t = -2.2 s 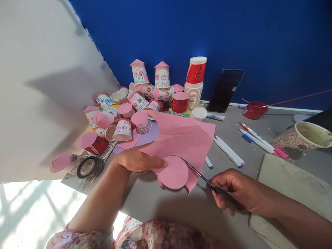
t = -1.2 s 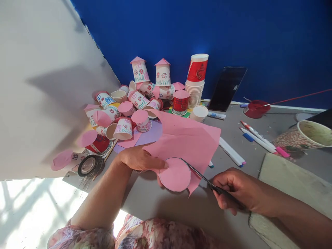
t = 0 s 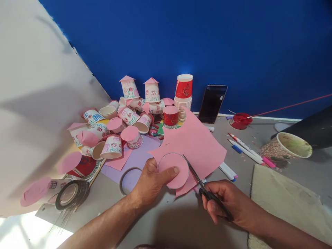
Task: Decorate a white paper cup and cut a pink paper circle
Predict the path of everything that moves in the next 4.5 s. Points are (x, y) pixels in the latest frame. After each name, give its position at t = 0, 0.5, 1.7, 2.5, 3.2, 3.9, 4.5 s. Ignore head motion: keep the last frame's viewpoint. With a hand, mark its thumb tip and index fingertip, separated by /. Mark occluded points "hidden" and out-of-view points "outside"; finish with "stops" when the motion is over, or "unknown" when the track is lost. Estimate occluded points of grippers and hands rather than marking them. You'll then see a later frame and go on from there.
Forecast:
black-handled scissors: (205, 192) (206, 191) (206, 192) (207, 194) (209, 195) (210, 198) (212, 199)
pink paper circle: (174, 171) (173, 171) (172, 173) (170, 175) (171, 178) (171, 183) (170, 185)
pink paper sheet with curved cutouts: (195, 145) (195, 143) (194, 150) (193, 154) (196, 162) (194, 170) (194, 166)
left hand: (182, 168)/(180, 163) (182, 167)/(180, 165) (182, 173)/(176, 173) (180, 177)/(172, 178) (179, 182)/(172, 178) (178, 187)/(161, 184) (180, 182)/(176, 180)
right hand: (206, 207)/(207, 210) (207, 206)/(208, 212) (200, 204)/(211, 212) (202, 210)/(216, 215) (203, 210)/(218, 215) (206, 219)/(221, 220) (210, 218)/(221, 220)

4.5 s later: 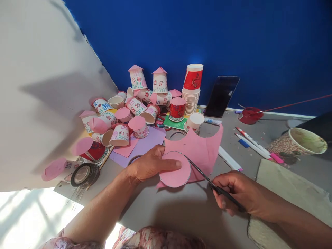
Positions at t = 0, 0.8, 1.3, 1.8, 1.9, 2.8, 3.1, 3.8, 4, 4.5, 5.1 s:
black-handled scissors: (214, 186) (212, 187) (212, 188) (213, 190) (213, 191) (212, 178) (212, 180) (222, 182) (221, 176) stops
pink paper circle: (175, 169) (174, 169) (173, 171) (174, 174) (174, 176) (180, 152) (178, 153) (186, 153) (190, 149) stops
pink paper sheet with curved cutouts: (199, 154) (201, 155) (202, 160) (202, 163) (203, 166) (215, 151) (214, 154) (216, 150) (225, 148) (223, 144) (224, 147)
left hand: (185, 166)/(180, 167) (187, 166)/(176, 170) (184, 168)/(170, 175) (184, 171)/(165, 172) (185, 175)/(163, 174) (187, 151)/(184, 162) (185, 149)/(185, 160) (194, 148)/(189, 162) (200, 147)/(193, 160) stops
right hand: (211, 202)/(222, 206) (207, 205)/(220, 207) (208, 205)/(220, 208) (211, 205)/(221, 210) (211, 207)/(222, 211) (213, 183)/(215, 196) (211, 188)/(215, 200) (230, 191)/(213, 198) (230, 188)/(212, 192) (227, 185)/(214, 190) (228, 185)/(216, 191)

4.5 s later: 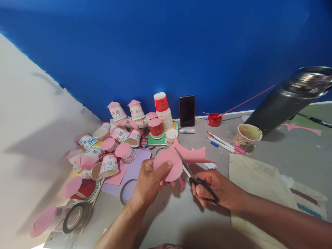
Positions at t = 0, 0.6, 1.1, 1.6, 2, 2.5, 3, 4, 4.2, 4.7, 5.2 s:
black-handled scissors: (195, 181) (195, 182) (196, 182) (196, 183) (196, 182) (197, 183) (197, 184) (196, 187) stops
pink paper circle: (168, 166) (169, 167) (167, 167) (168, 167) (168, 168) (166, 168) (165, 169) (164, 173) (164, 173) stops
pink paper sheet with curved cutouts: (190, 156) (191, 158) (192, 159) (190, 158) (186, 156) (186, 158) (188, 162) (186, 167) stops
left hand: (175, 162)/(174, 173) (174, 162)/(174, 174) (174, 163)/(174, 175) (174, 164)/(173, 177) (175, 165)/(173, 178) (175, 165)/(173, 179) (175, 167)/(171, 175) (173, 175)/(168, 180) (174, 175)/(167, 182) (173, 175)/(167, 183) (171, 175)/(166, 184)
right hand: (194, 190)/(195, 196) (195, 189)/(197, 196) (194, 192)/(199, 198) (195, 192)/(197, 199) (194, 194)/(199, 199) (195, 194)/(202, 200) (194, 197)/(203, 201) (192, 201)/(204, 204) (192, 202)/(205, 204) (192, 204)/(203, 204) (192, 205)/(206, 206)

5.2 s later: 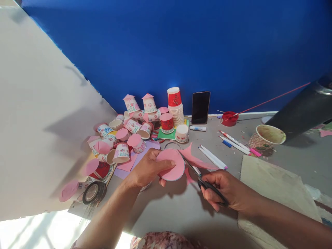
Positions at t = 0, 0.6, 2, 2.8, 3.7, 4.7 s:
black-handled scissors: (202, 181) (203, 183) (202, 182) (203, 184) (203, 186) (228, 193)
pink paper circle: (171, 165) (171, 168) (169, 171) (173, 174) (170, 175) (171, 167)
pink paper sheet with curved cutouts: (194, 161) (196, 165) (191, 171) stops
left hand: (179, 164)/(173, 173) (179, 168)/(173, 176) (177, 163)/(172, 171) (182, 166)/(178, 173) (180, 168)/(179, 173) (176, 158)/(175, 165)
right hand: (197, 196)/(211, 200) (198, 195)/(212, 200) (199, 200)/(210, 203) (201, 201)/(211, 204) (200, 203)/(214, 206) (239, 200)/(230, 218)

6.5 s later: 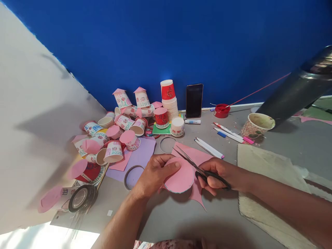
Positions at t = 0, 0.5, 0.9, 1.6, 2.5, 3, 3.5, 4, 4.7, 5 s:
black-handled scissors: (202, 172) (203, 174) (205, 178) (205, 179) (204, 177) (204, 178) (204, 178) (200, 171) (195, 159) (192, 166)
pink paper circle: (179, 175) (178, 177) (178, 183) (177, 182) (177, 181) (177, 181) (177, 181) (187, 175) (182, 163) (177, 164)
left hand: (184, 162)/(181, 172) (183, 164)/(183, 173) (184, 170)/(183, 180) (185, 170)/(184, 179) (182, 168)/(182, 179) (182, 169)/(182, 179) (181, 169)/(182, 178) (188, 168)/(189, 176) (183, 155)/(182, 163) (179, 155)/(175, 166)
right hand: (206, 183)/(207, 188) (211, 186)/(212, 193) (208, 194)/(216, 196) (208, 194)/(214, 194) (207, 189)/(214, 194) (205, 195)/(214, 195) (204, 195)/(215, 194) (199, 184)/(211, 189) (195, 166)/(197, 168) (201, 171)/(198, 167)

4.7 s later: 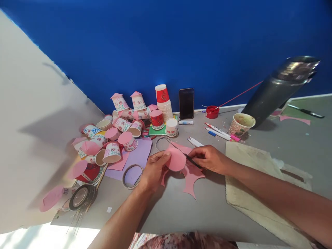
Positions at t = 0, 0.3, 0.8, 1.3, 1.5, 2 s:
black-handled scissors: (188, 156) (187, 163) (192, 170) stops
pink paper circle: (175, 159) (171, 160) (177, 162) (185, 162) stops
left hand: (175, 152)/(176, 159) (172, 151)/(170, 162) (177, 153)/(175, 165) (192, 164)/(188, 169) (190, 165)/(189, 172) (188, 166)/(187, 173)
right hand: (188, 162)/(190, 165) (195, 168)/(192, 164) (189, 168)/(184, 159) (188, 159)/(193, 164) (187, 159)/(194, 163) (188, 159)/(193, 161)

